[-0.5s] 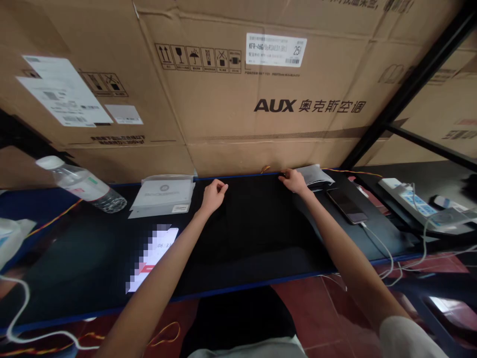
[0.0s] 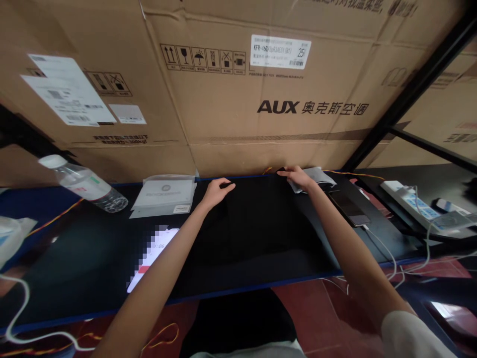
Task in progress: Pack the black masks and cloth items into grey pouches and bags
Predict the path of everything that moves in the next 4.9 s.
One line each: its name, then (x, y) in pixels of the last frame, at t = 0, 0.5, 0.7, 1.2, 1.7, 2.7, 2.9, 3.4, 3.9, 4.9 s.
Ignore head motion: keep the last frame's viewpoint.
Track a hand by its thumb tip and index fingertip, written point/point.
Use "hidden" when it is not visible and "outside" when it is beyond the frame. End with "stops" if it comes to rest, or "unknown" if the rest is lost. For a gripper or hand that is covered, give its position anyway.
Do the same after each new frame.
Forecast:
black cloth garment: (257, 221) (260, 220) (263, 224) (267, 223) (268, 225) (265, 218) (262, 214) (262, 213) (261, 209) (250, 215)
left hand: (234, 185)/(232, 186) (231, 204)/(235, 203) (232, 216)/(239, 217) (237, 228)/(243, 220) (239, 248)/(245, 240) (237, 218)/(233, 208) (232, 212)/(235, 207) (243, 231)/(239, 225) (238, 216)/(229, 210) (204, 241)/(197, 248)
right hand: (275, 173)/(281, 174) (295, 196)/(293, 194) (297, 207)/(290, 206) (303, 217)/(288, 205) (308, 240)/(302, 239) (295, 212)/(293, 212) (293, 209)/(292, 209) (295, 209)/(293, 209) (294, 207)/(293, 201) (230, 221)/(224, 206)

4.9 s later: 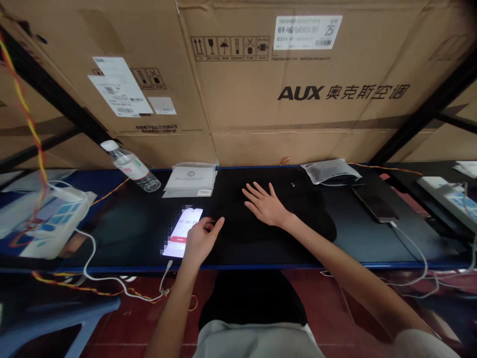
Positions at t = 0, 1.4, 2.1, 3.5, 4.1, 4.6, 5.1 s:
black cloth garment: (265, 201) (259, 202) (258, 202) (271, 199) (274, 197) (278, 200) (290, 185)
left hand: (222, 219)/(216, 225) (209, 213)/(207, 202) (213, 200)/(212, 206) (264, 209)/(263, 191) (254, 198)/(236, 191) (255, 196)/(248, 194) (273, 173)/(274, 166)

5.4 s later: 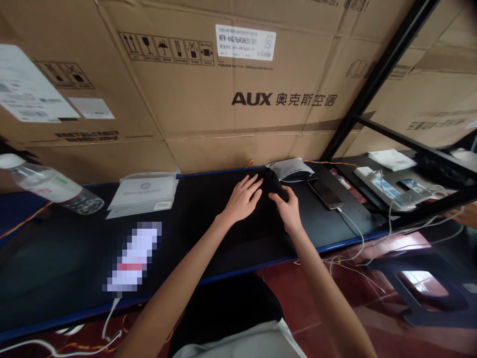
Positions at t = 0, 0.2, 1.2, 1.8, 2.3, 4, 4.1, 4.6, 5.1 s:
black cloth garment: (265, 194) (266, 195) (264, 195) (243, 201) (230, 205) (244, 195) (252, 191) (261, 196) (245, 203)
grey pouch with round logo: (143, 192) (143, 192) (143, 192) (143, 192) (143, 192) (162, 187) (173, 201) (184, 221) (184, 231)
left hand: (261, 192)/(265, 181) (259, 192)/(262, 180) (255, 187)/(252, 193) (232, 189)/(239, 193) (213, 193)/(214, 193) (135, 183)/(138, 174) (158, 184)/(166, 172) (214, 212)/(201, 217) (210, 214)/(194, 232)
right hand: (271, 193)/(275, 189) (271, 194)/(273, 190) (271, 193)/(278, 184) (251, 184)/(249, 183) (240, 189)/(247, 189) (237, 196)/(242, 183) (245, 192)/(248, 182) (261, 189)/(265, 187) (245, 203)/(249, 193)

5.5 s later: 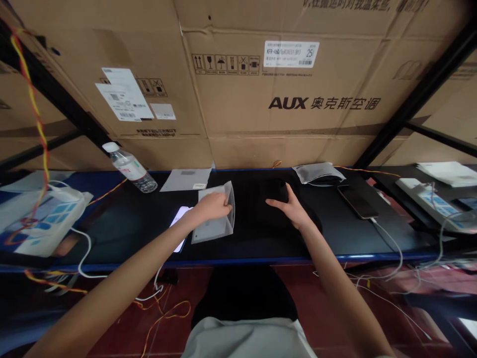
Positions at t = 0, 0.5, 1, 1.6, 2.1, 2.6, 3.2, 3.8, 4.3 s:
black cloth garment: (268, 199) (269, 199) (265, 205) (265, 198) (262, 193) (250, 197) (243, 199) (241, 202) (252, 199)
grey pouch with round logo: (213, 212) (236, 200) (237, 195) (232, 193) (229, 193) (216, 206) (211, 207) (221, 193) (238, 186)
left hand: (228, 207)/(223, 213) (242, 202)/(242, 205) (236, 198)/(236, 202) (243, 200)/(241, 204) (247, 198)/(245, 202) (234, 190)/(231, 189) (235, 189)/(234, 193) (223, 216)/(219, 211) (233, 207)/(231, 208)
right hand: (268, 200)/(274, 183) (275, 199)/(281, 188) (267, 210)/(279, 188) (257, 202)/(279, 186) (251, 200)/(264, 192) (245, 197)/(252, 190) (235, 206)/(238, 199) (237, 194)/(244, 190) (251, 192)/(260, 188)

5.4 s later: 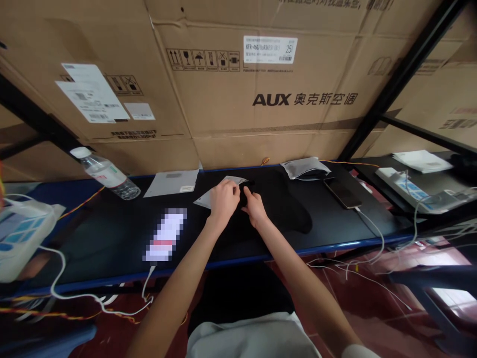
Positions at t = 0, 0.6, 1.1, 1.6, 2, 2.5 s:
black cloth garment: (243, 196) (234, 199) (229, 193) (238, 187) (237, 180) (237, 181)
grey pouch with round logo: (220, 193) (221, 189) (223, 184) (234, 178) (235, 173) (238, 172)
left hand: (237, 187)/(238, 191) (227, 207)/(220, 201) (216, 199)/(211, 190) (224, 189)/(216, 192) (229, 186)/(221, 178) (226, 182)/(217, 182)
right hand: (242, 186)/(243, 194) (235, 181)/(237, 188) (239, 189)/(241, 182) (251, 182)/(256, 179) (248, 185)/(248, 171) (246, 179)/(256, 181)

